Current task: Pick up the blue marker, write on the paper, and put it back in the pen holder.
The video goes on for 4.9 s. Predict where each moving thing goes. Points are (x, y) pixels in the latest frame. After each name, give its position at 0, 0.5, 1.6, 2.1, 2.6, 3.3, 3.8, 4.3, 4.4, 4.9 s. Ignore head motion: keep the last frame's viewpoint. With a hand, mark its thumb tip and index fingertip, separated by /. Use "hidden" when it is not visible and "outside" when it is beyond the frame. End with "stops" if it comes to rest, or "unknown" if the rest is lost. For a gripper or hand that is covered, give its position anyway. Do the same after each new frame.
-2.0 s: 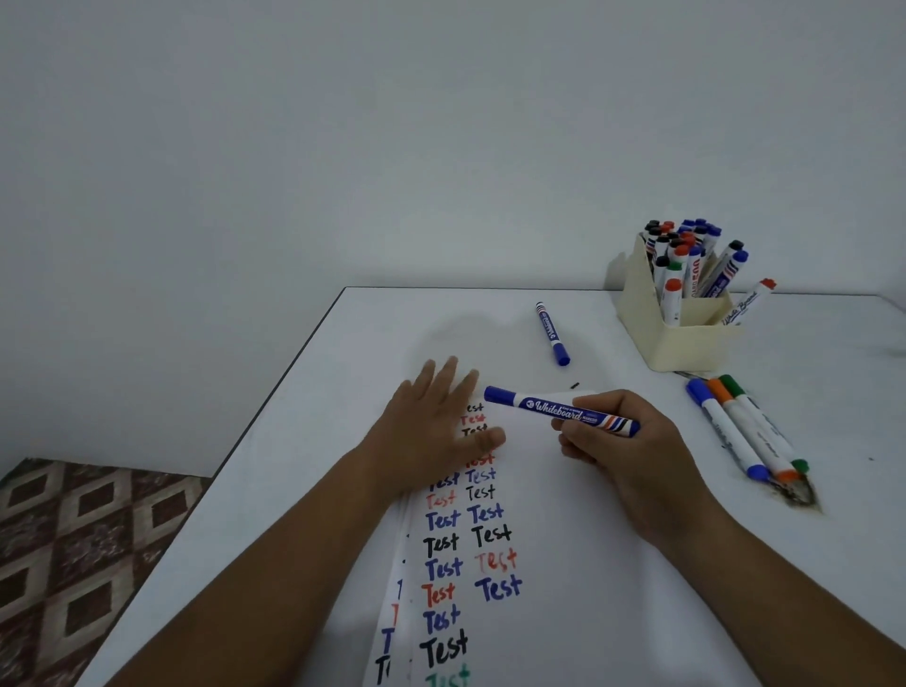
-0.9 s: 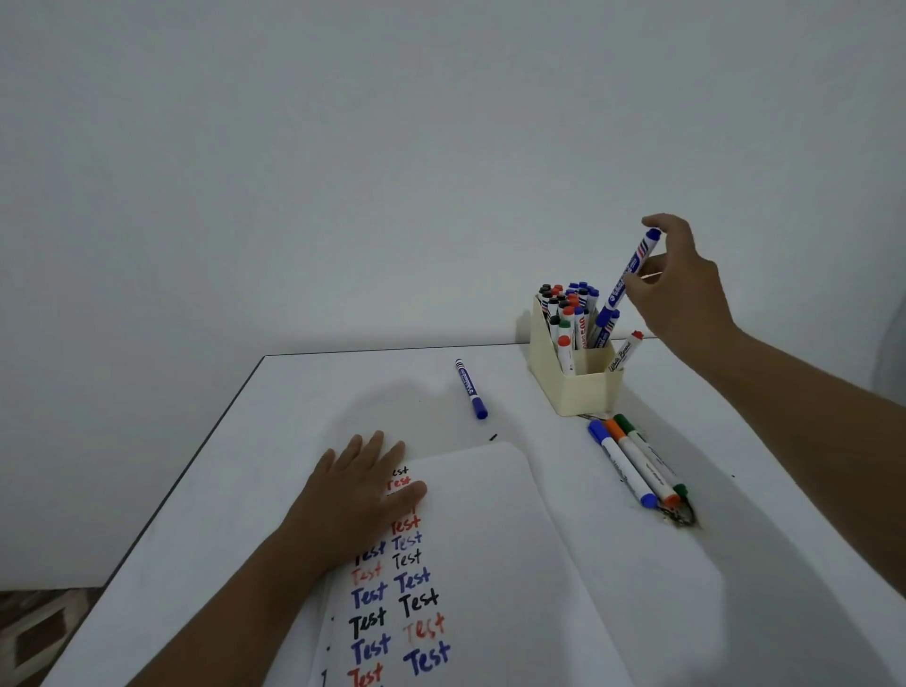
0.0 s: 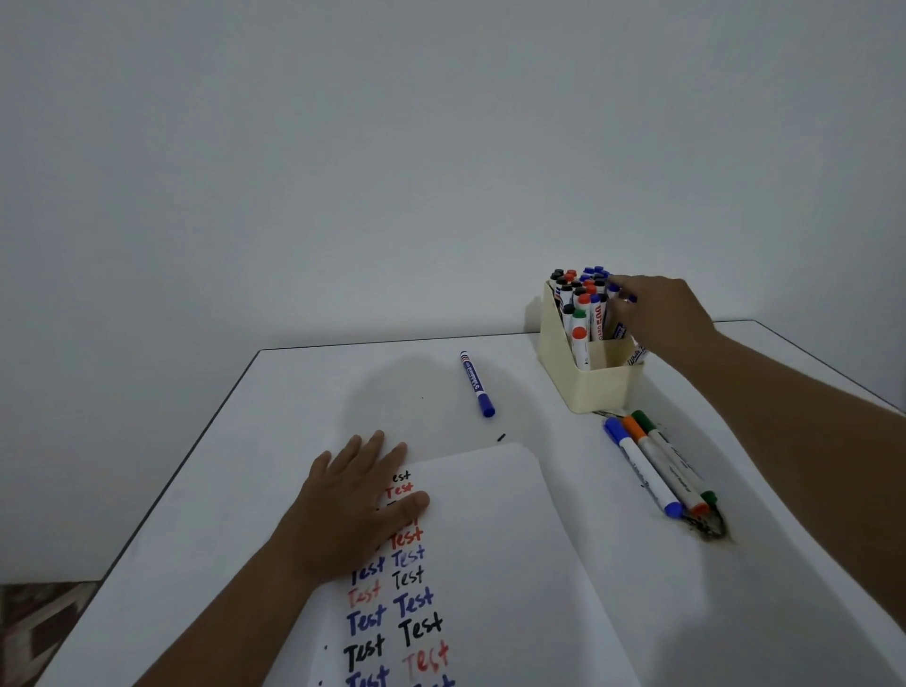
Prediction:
blue whiteboard marker: (477, 384) (477, 384) (469, 381) (480, 384) (470, 450) (464, 463) (466, 452) (470, 452) (476, 452) (469, 516)
blue marker cap: (486, 405) (486, 405) hidden (472, 438) hidden hidden hidden hidden hidden (332, 450)
left hand: (418, 499)/(403, 438) (419, 498)/(401, 438) (423, 496)/(415, 448) (421, 493)/(396, 430) (423, 493)/(427, 445) (426, 480)/(419, 481) (388, 480)/(346, 415) (391, 480)/(366, 419) (393, 483)/(384, 424) (403, 508)/(408, 455)
right hand: (616, 296)/(610, 280) (615, 316)/(626, 264) (487, 393)/(483, 400) (476, 406)/(470, 382) (451, 467)/(448, 451) (447, 471)/(441, 460) (454, 455)/(449, 448) (459, 446)/(454, 448) (465, 437)/(458, 450) (418, 555)/(433, 513)

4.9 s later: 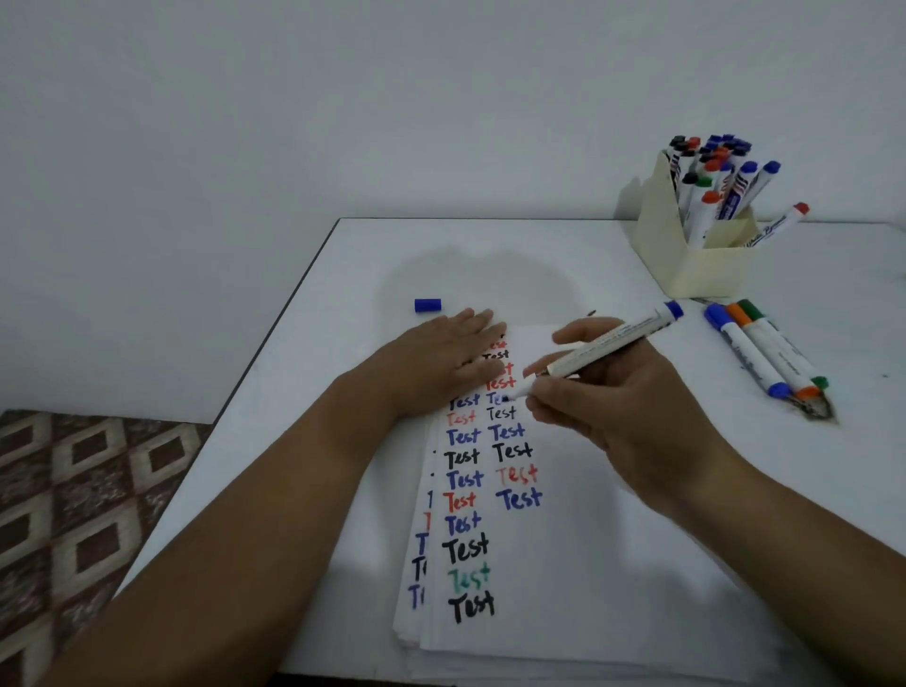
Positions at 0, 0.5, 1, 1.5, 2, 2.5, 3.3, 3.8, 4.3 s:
blue whiteboard marker: (595, 350) (585, 454) (585, 460) (596, 459) (592, 462) (596, 455) (623, 419) (625, 401) (585, 380)
blue marker cap: (428, 305) (428, 305) (428, 305) (428, 305) (428, 305) (428, 305) (432, 312) (434, 317) (477, 314)
left hand: (498, 361)/(501, 318) (499, 365)/(499, 319) (500, 365)/(498, 319) (500, 365)/(498, 319) (500, 365)/(498, 320) (500, 365)/(498, 320) (480, 331)/(486, 304) (426, 313)/(423, 312) (461, 311)/(481, 301)
right hand: (538, 382)/(549, 351) (518, 492)/(527, 490) (516, 499)/(526, 496) (521, 498)/(532, 493) (527, 507)/(538, 506) (540, 501)/(543, 499) (546, 452)/(563, 451) (603, 396)/(600, 388) (603, 390)/(583, 365)

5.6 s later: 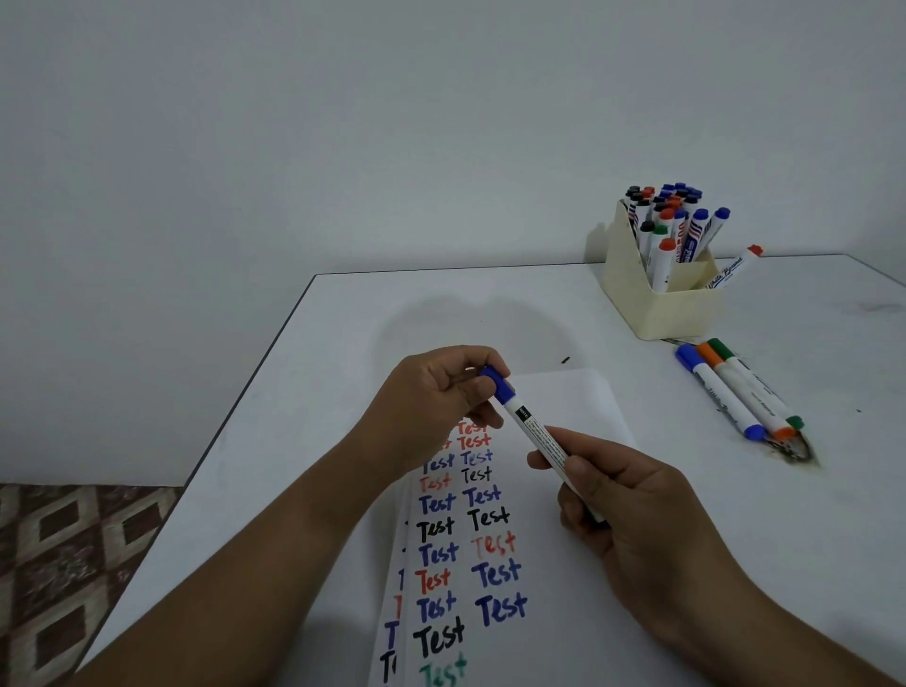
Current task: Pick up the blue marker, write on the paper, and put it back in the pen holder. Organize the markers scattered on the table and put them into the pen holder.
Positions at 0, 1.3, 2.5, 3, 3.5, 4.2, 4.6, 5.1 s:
blue whiteboard marker: (539, 438) (711, 178) (697, 229) hidden hidden hidden hidden hidden
blue marker cap: (497, 384) (679, 237) hidden hidden hidden hidden hidden hidden
bunch of blue, orange and green markers: (738, 390) (738, 390) (738, 390) (738, 390) (733, 390) (623, 366) (580, 321) (582, 297)
left hand: (483, 381)/(506, 376) (472, 403)/(457, 358) (468, 392)/(465, 357) (472, 392)/(464, 358) (470, 393)/(461, 357) (467, 398)/(454, 355) stops
right hand: (569, 452)/(538, 440) (712, 157)/(705, 172) (699, 230)/(697, 190) (668, 245)/(756, 183) (684, 354)/(745, 306) (610, 377)/(611, 360) (568, 323)/(570, 319) (577, 311)/(573, 306)

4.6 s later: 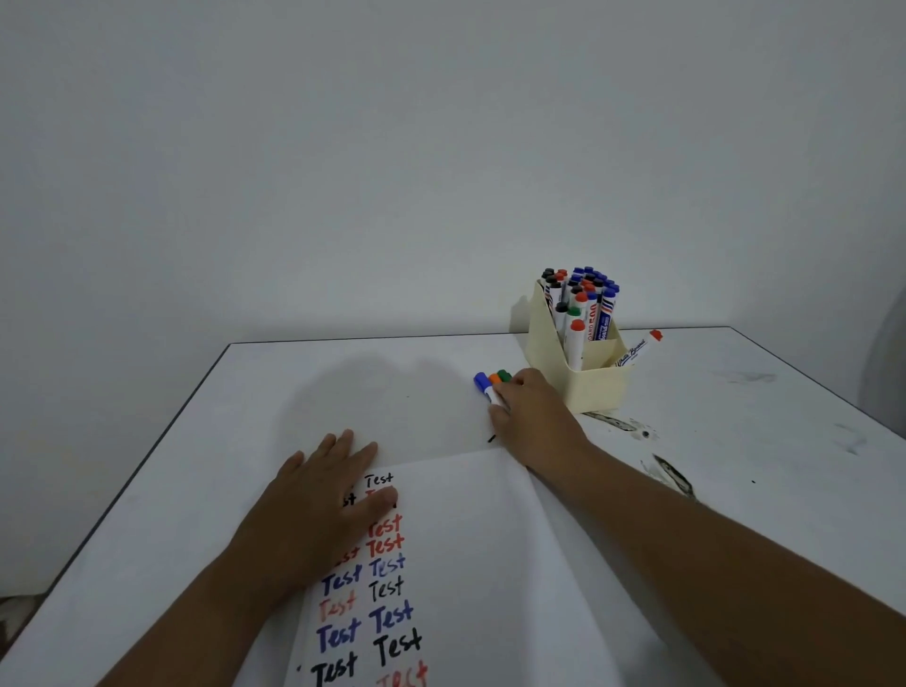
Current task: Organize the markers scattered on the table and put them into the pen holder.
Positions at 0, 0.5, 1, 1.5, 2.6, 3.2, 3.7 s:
bunch of blue, orange and green markers: (505, 397) (507, 371) (524, 384) stops
stack of paper with "Test" writing: (446, 606) (446, 606) (446, 606) (452, 659) (408, 484) (400, 407) (402, 404)
left hand: (389, 487)/(374, 432) (388, 489)/(373, 435) (377, 455)/(341, 419) outside/(284, 651) (343, 635)/(315, 512) (349, 485)/(330, 432) (345, 483)/(308, 407)
right hand: (494, 398)/(497, 393) (504, 384)/(500, 377) (501, 516)/(494, 442) outside/(579, 624) (477, 615)/(492, 471) (446, 486)/(465, 405) (446, 483)/(479, 402)

